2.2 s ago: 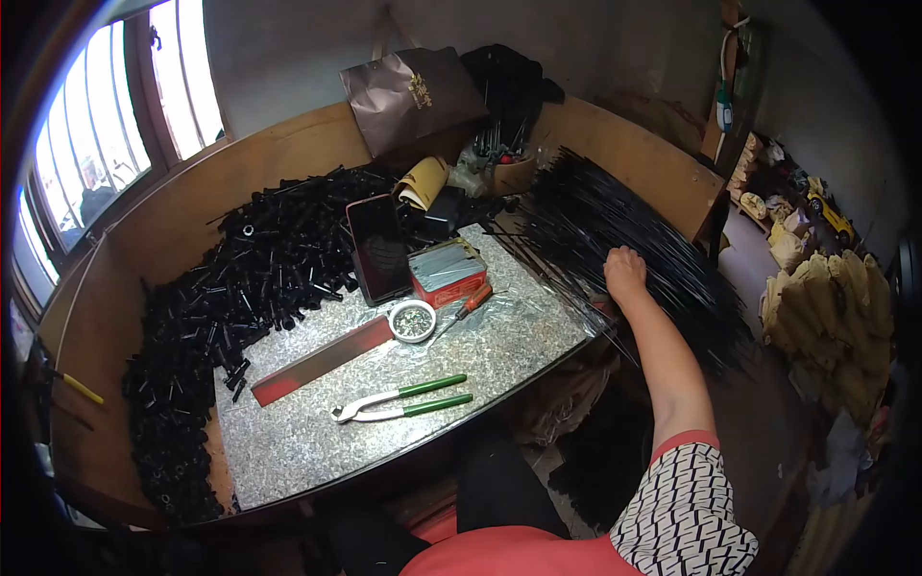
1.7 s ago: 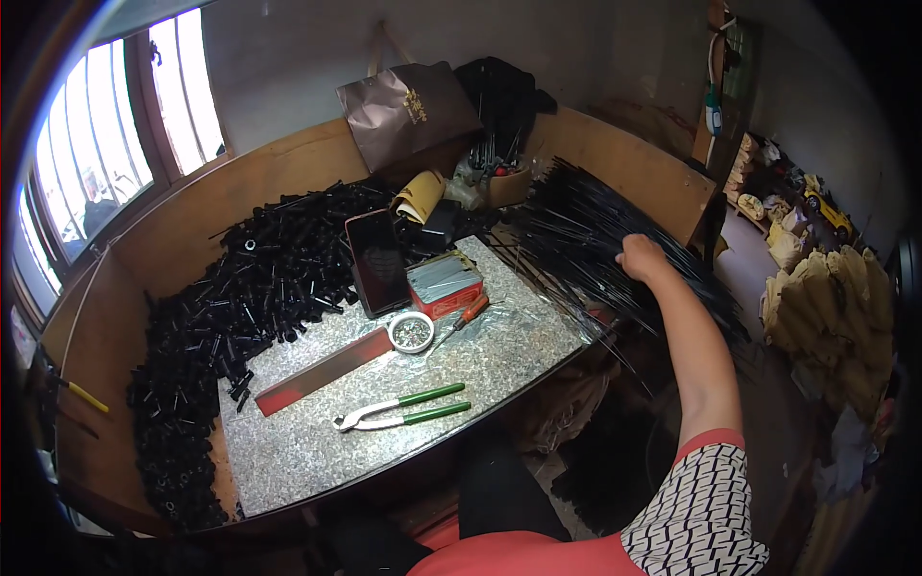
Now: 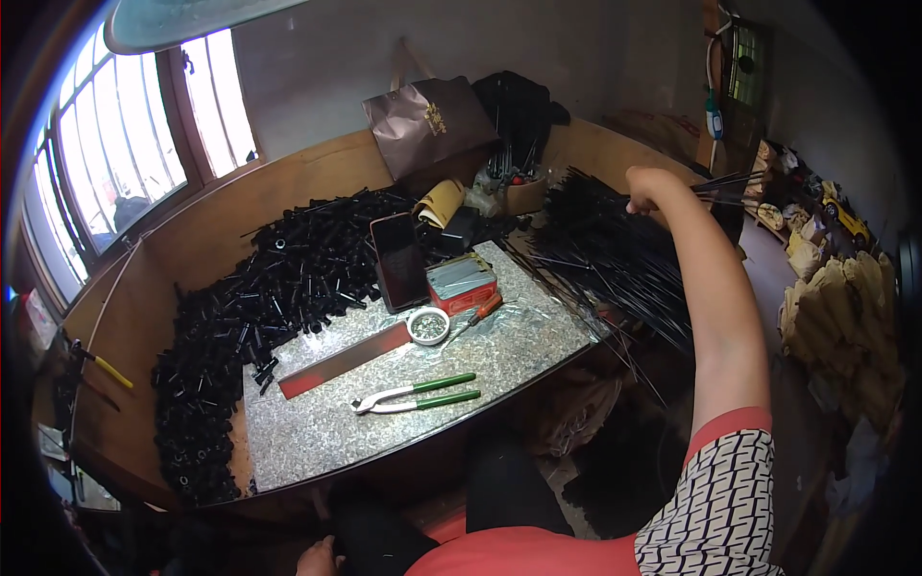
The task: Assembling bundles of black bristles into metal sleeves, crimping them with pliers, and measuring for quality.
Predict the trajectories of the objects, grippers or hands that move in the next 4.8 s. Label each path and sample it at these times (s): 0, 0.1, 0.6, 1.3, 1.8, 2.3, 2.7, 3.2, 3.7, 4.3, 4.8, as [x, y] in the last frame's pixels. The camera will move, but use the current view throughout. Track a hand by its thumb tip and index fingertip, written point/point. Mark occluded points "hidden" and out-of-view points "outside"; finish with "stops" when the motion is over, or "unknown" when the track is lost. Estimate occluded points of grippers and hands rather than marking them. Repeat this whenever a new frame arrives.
bundle of black umbrella ribs: [655, 197] [659, 183] [658, 160] [370, 180] [248, 312] [250, 326] [240, 363] [261, 394] [285, 363] [354, 421] [357, 413]
left hand: [344, 556]/[332, 534] [345, 556]/[333, 533] [343, 551]/[332, 527] [310, 434]/[264, 391] [215, 373]/[231, 378] [243, 413]/[229, 407] [337, 390]/[252, 348] [246, 365]/[241, 356] [292, 358]/[294, 339] [389, 480]/[364, 430] [400, 462]/[378, 420]
right hand: [631, 204]/[641, 203] [632, 201]/[640, 196] [663, 168]/[661, 161] [472, 215]/[488, 224] [371, 315]/[401, 324] [359, 328]/[387, 334] [332, 392]/[340, 359] [417, 481]/[412, 451] [401, 484]/[419, 495] [420, 482]/[428, 477] [407, 460]/[403, 446]

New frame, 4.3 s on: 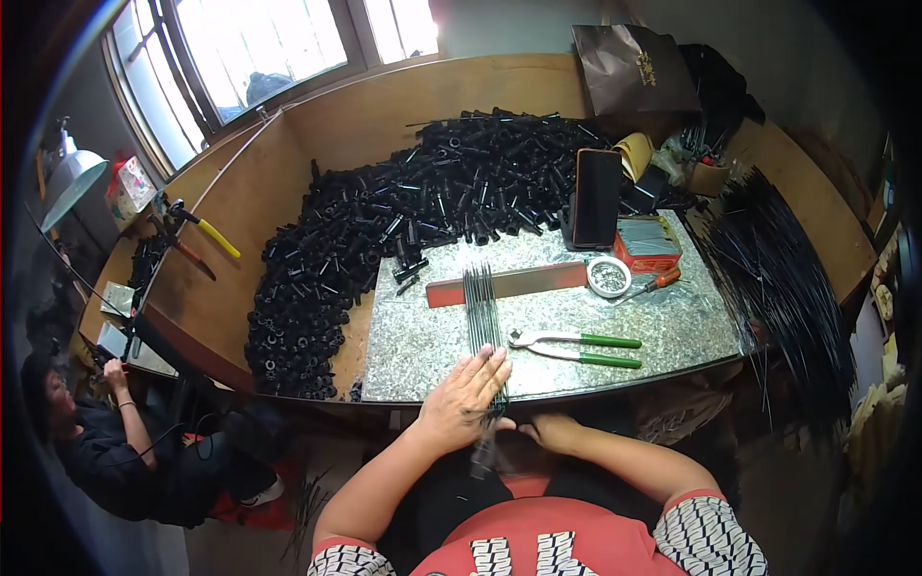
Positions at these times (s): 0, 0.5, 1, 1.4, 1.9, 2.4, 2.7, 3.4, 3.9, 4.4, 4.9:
bundle of black umbrella ribs: [487, 348] [508, 345] [500, 336] [494, 334] [500, 338] [498, 331] stops
single black umbrella rib: hidden hidden [551, 338] [728, 265] hidden hidden hidden hidden hidden hidden hidden
left hand: [510, 424]/[506, 365] [528, 409]/[527, 359] [526, 410]/[515, 348] [514, 414]/[506, 350] [519, 413]/[512, 350] [522, 414]/[513, 350] [525, 408]/[516, 348] [519, 415]/[510, 351] stops
right hand: [522, 429]/[530, 425] [545, 412]/[546, 396] [574, 385]/[574, 375] [741, 273]/[736, 267] [682, 243]/[681, 239] [664, 240]/[666, 235] [645, 228]/[642, 221] [528, 265]/[518, 259] [529, 266]/[514, 256] [526, 265]/[519, 260] [530, 258]/[527, 256]

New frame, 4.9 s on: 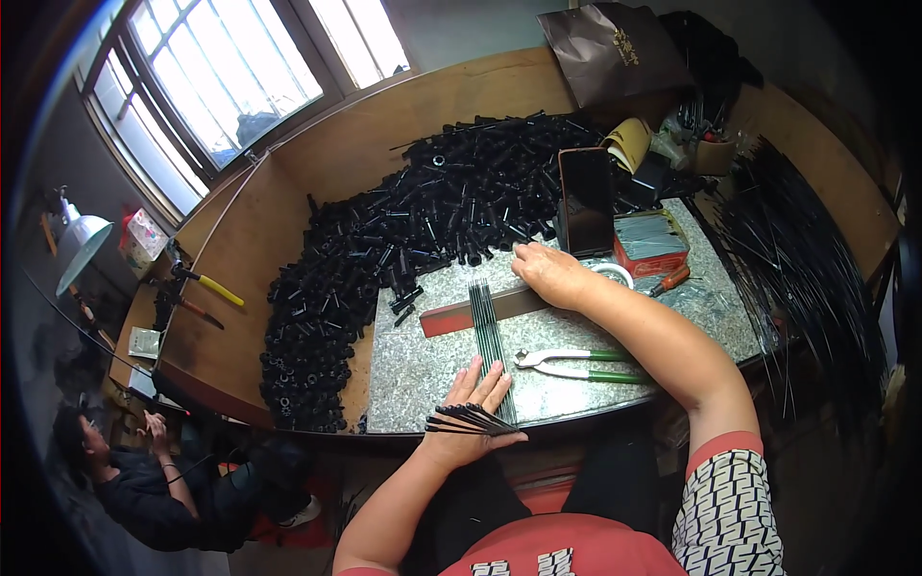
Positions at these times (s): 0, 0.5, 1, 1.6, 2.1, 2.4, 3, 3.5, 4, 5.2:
right hand: [524, 275]/[522, 273] [515, 281]/[517, 280] [512, 277]/[508, 274] [672, 232]/[670, 234] [617, 238]/[611, 230] [547, 269]/[538, 268] [540, 273]/[537, 273] [539, 274]/[536, 273] [532, 275]/[530, 275] [524, 274]/[523, 274]

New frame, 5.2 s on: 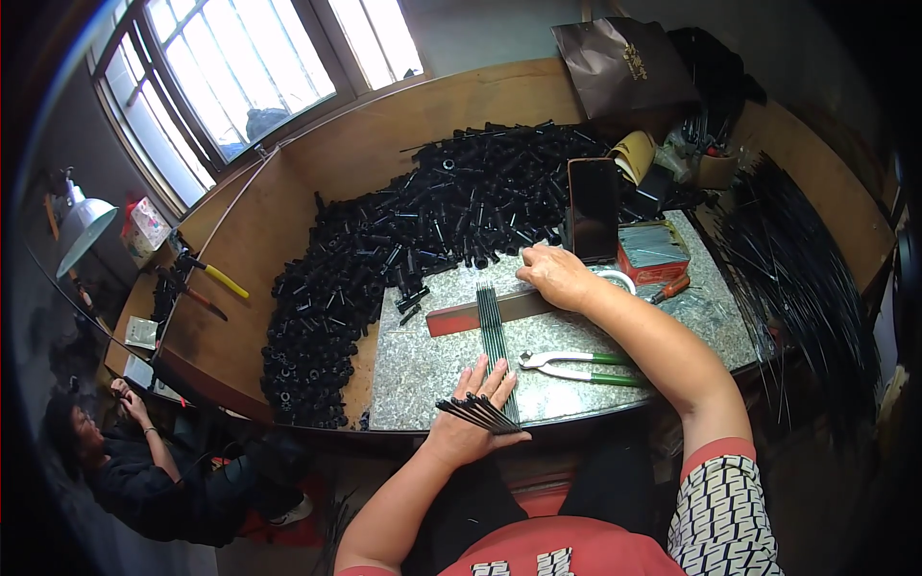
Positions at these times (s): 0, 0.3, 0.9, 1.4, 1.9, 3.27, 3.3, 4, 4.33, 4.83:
bundle of black umbrella ribs: hidden hidden [498, 354] [500, 355] [488, 374] [478, 411] stops
thin metal wire: hidden hidden hidden hidden [649, 216] [541, 394] [535, 392] [510, 402] stops
right hand: [531, 278]/[529, 278] [528, 280]/[527, 279] [514, 278]/[513, 278] [670, 244]/[670, 245] [662, 241]/[661, 236] [583, 385]/[555, 383] [583, 383]/[554, 383] [560, 403]/[513, 399] [572, 410]/[522, 403] [567, 415]/[517, 406]

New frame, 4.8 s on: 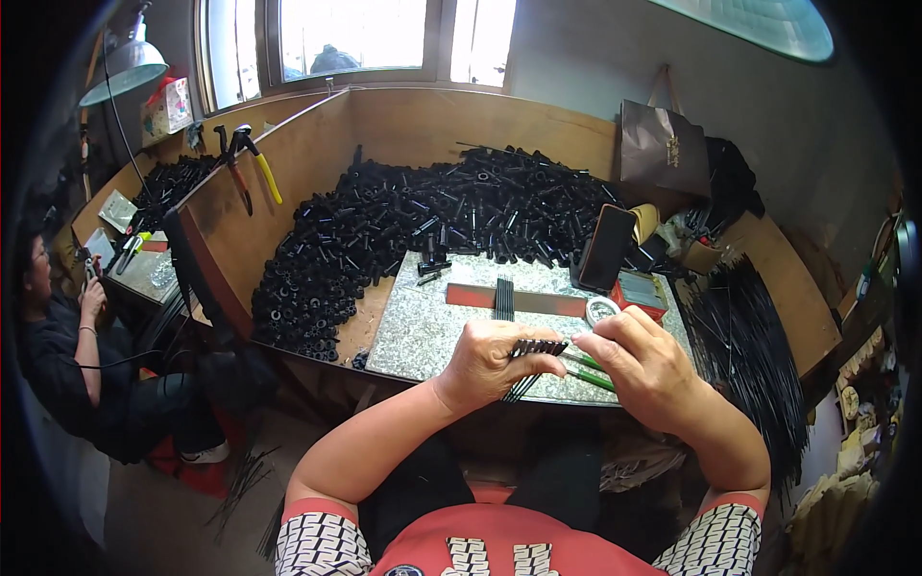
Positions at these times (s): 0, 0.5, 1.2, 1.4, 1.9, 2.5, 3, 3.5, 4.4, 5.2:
bundle of black umbrella ribs: [524, 350] [534, 362] [623, 258] [632, 267] [459, 397] [573, 369] [533, 396] [539, 397] [515, 417] [512, 440]
black plastic sleeve: hidden hidden hidden hidden hidden hidden hidden hidden [396, 255] [413, 293]
left hand: [561, 370]/[556, 342] [557, 391]/[554, 362] [549, 380]/[538, 353] [565, 368]/[557, 352] [439, 374]/[449, 375] [507, 435]/[519, 435] [484, 385]/[488, 378] [573, 355]/[571, 292] [407, 264]/[397, 255] [425, 294]/[415, 294]
right hand: [604, 359]/[581, 336] [568, 360]/[560, 333] [706, 171]/[696, 143] [735, 60]/[724, 23] [483, 457]/[473, 446] [602, 335]/[576, 353] [510, 420]/[516, 422] [508, 436]/[502, 433] [508, 397]/[501, 412] [509, 404]/[509, 415]

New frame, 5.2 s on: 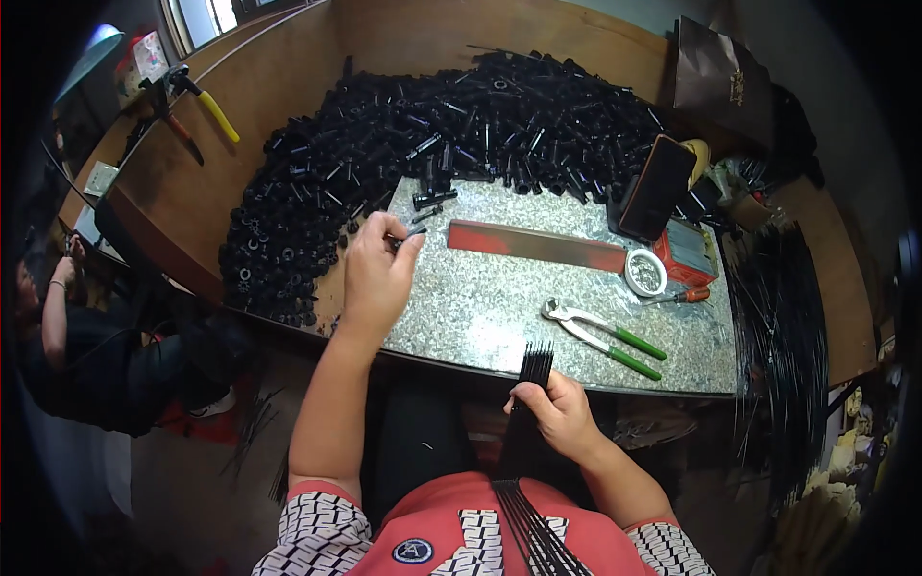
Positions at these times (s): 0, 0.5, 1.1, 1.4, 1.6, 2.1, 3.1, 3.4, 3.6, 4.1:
bundle of black umbrella ribs: [519, 432] [520, 442] [534, 432] [533, 418] [539, 434] [527, 427] [516, 422] stops
black plastic sleeve: [399, 239] [515, 501] [545, 456] [547, 407] [540, 419] [464, 365] [476, 319] [469, 311] [473, 312] [475, 317]
left hand: [415, 240]/[401, 240] [502, 526]/[538, 515] [556, 493]/[564, 477] [561, 454]/[569, 424] [562, 495]/[568, 429] [491, 385]/[489, 368] [469, 319]/[496, 308] [463, 314]/[474, 282] [466, 312]/[476, 280] [466, 315]/[481, 285]
right hand: [519, 387]/[517, 397] [522, 393]/[520, 405] [524, 386]/[522, 393] [521, 397]/[520, 388] [529, 378]/[525, 385] [522, 398]/[515, 405] [511, 378]/[506, 389] stops

